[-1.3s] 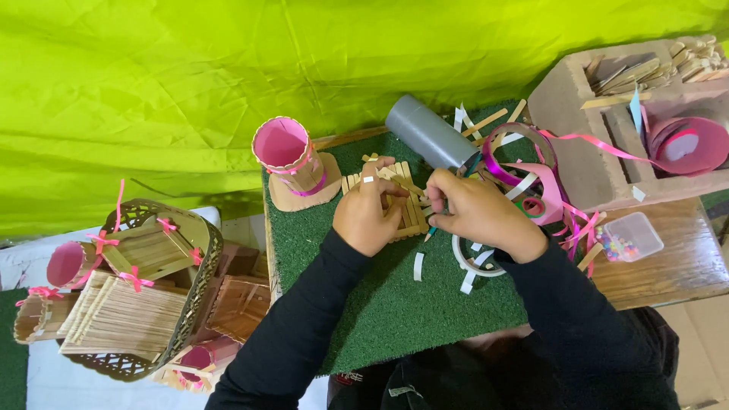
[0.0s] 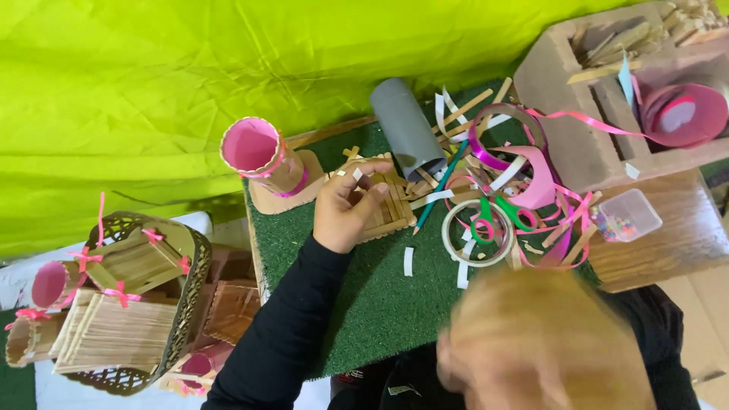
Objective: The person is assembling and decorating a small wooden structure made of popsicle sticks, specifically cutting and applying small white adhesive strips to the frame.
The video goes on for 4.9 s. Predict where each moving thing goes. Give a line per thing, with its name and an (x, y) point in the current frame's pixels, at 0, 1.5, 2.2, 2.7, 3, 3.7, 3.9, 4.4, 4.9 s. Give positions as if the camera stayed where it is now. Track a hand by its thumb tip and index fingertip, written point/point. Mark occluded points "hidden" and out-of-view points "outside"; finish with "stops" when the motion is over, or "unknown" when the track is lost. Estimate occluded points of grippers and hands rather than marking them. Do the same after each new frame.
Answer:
small white tape piece: hidden (359, 145) hidden hidden hidden (411, 160) (413, 162) (406, 149) (417, 135)
small white tape piece: (358, 173) (331, 162) (340, 169) (361, 178) (369, 181) (381, 171) (383, 174) (335, 164) (352, 165)
small white tape piece: (341, 173) hidden (322, 171) (345, 181) (352, 182) (362, 189) (366, 194) (320, 173) hidden
left hand: (383, 187)/(388, 166) (359, 184)/(360, 142) (383, 182)/(365, 139) (401, 200)/(386, 150) (411, 214)/(400, 154) (407, 207)/(405, 158) (405, 205)/(406, 156) (384, 187)/(352, 131) (394, 198)/(385, 154)
right hand: (425, 240)/(412, 228) (426, 186)/(437, 201) (420, 167)/(419, 172) (399, 163)/(394, 156) (401, 160)/(397, 156) (411, 162)/(410, 166) (416, 164)/(414, 168) (404, 178)/(413, 155) (402, 179)/(421, 137)

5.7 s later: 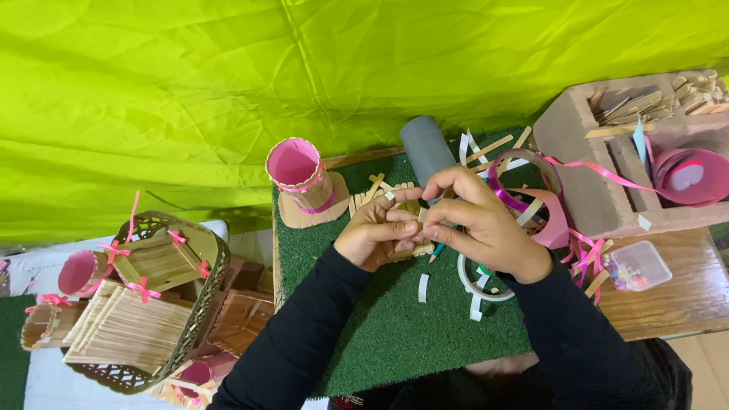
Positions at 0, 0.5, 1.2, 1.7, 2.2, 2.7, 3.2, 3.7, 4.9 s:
short wooden stick piece: (421, 216) (422, 216) (421, 219) (428, 230) (419, 225) (422, 229) stops
small white tape piece: (390, 195) (390, 196) (388, 195) (394, 199) (387, 191) (387, 207) stops
left hand: (418, 228)/(422, 194) (418, 228)/(420, 197) (417, 232)/(417, 193) (425, 244)/(424, 201) (416, 234)/(416, 189) (422, 238)/(422, 216) (425, 237)/(424, 215) (425, 243)/(426, 221) (422, 238)/(420, 218)
right hand: (423, 227)/(422, 229) (421, 226)/(425, 229) (421, 225)/(429, 230) (422, 240)/(429, 219) (426, 240)/(427, 227) (422, 243)/(443, 240) (421, 242)/(440, 241) (432, 248)/(458, 248) (427, 243)/(456, 245)

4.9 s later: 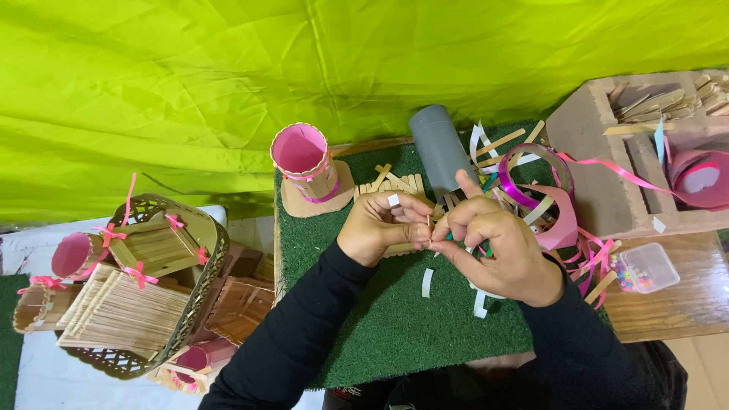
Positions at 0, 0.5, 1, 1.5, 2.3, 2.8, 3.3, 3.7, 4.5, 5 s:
right hand: (436, 238)/(467, 242) (434, 243)/(458, 245) (441, 238)/(441, 238) (438, 232)/(446, 246) (437, 232)/(439, 246) (440, 232)/(436, 228) (430, 234)/(436, 226) (434, 233)/(439, 226) (436, 230)/(434, 222) (454, 218)/(453, 211)

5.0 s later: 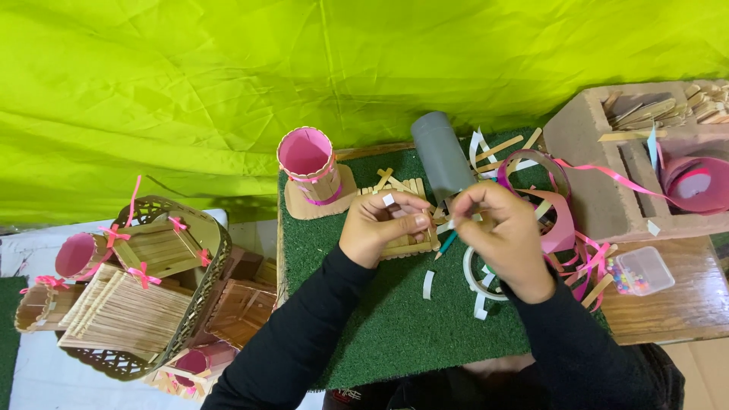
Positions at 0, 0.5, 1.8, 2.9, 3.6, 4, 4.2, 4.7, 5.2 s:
short wooden stick piece: (431, 225) (435, 221) (419, 229) stops
small white tape piece: (388, 199) (401, 209) hidden hidden hidden hidden hidden hidden hidden
small white tape piece: (383, 200) (387, 202) (403, 212) stops
left hand: (429, 223)/(427, 205) (437, 218)/(436, 210) (411, 251)/(408, 211) (398, 246)/(406, 200) stops
right hand: (457, 220)/(455, 213) (436, 231)/(437, 216) (426, 235)/(418, 228) (430, 234)/(425, 218) (430, 242)/(426, 219) (429, 241)/(423, 220) (428, 244)/(419, 225) (430, 247)/(426, 225) (431, 245)/(427, 220)

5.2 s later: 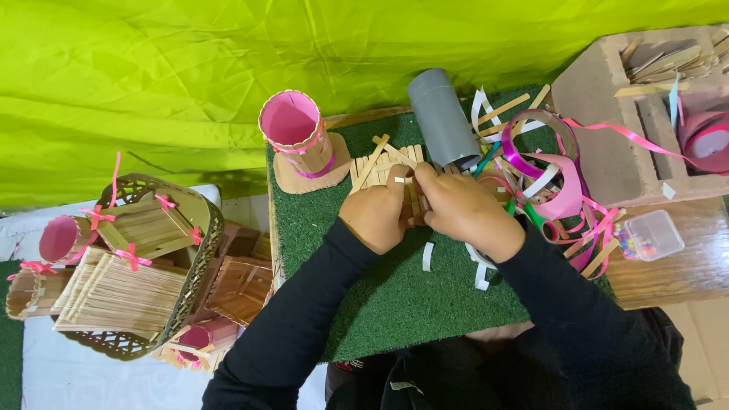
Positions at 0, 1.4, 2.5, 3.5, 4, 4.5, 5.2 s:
short wooden stick piece: hidden hidden hidden (445, 169) (444, 172) (439, 193) (412, 185)
small white tape piece: hidden hidden (392, 146) (434, 113) (458, 98) (454, 106) hidden
small white tape piece: (400, 180) (405, 184) hidden (410, 186) (399, 185) (360, 184) hidden
gray tube: (444, 120) (444, 120) (444, 120) (457, 106) (460, 110) stops
left hand: (398, 215)/(406, 172) (424, 222)/(442, 182) (380, 184)/(367, 116) (442, 226)/(438, 153) (442, 208)/(424, 141) (436, 199)/(401, 139) (407, 180)/(380, 130)
right hand: (431, 214)/(426, 189) (434, 177)/(431, 181) (448, 179)/(394, 144) (463, 168)/(438, 116) (456, 177)/(455, 108) (442, 201)/(457, 110) (440, 199)/(438, 183)

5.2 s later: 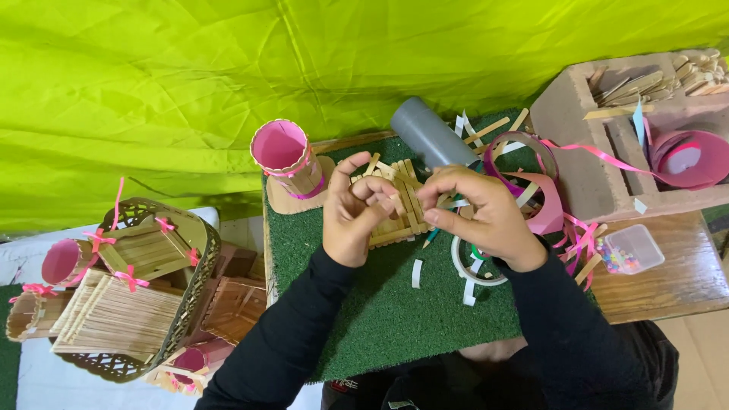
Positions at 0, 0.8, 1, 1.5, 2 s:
short wooden stick piece: (398, 205) (411, 214) stops
left hand: (392, 201)/(367, 154) (407, 213)/(404, 185) (408, 212)/(403, 185) (408, 213)/(400, 184) (411, 212)/(396, 181)
right hand: (422, 217)/(420, 203) (417, 218)/(420, 227) (416, 216)/(420, 224) (414, 214)/(418, 223) (413, 215)/(423, 214)

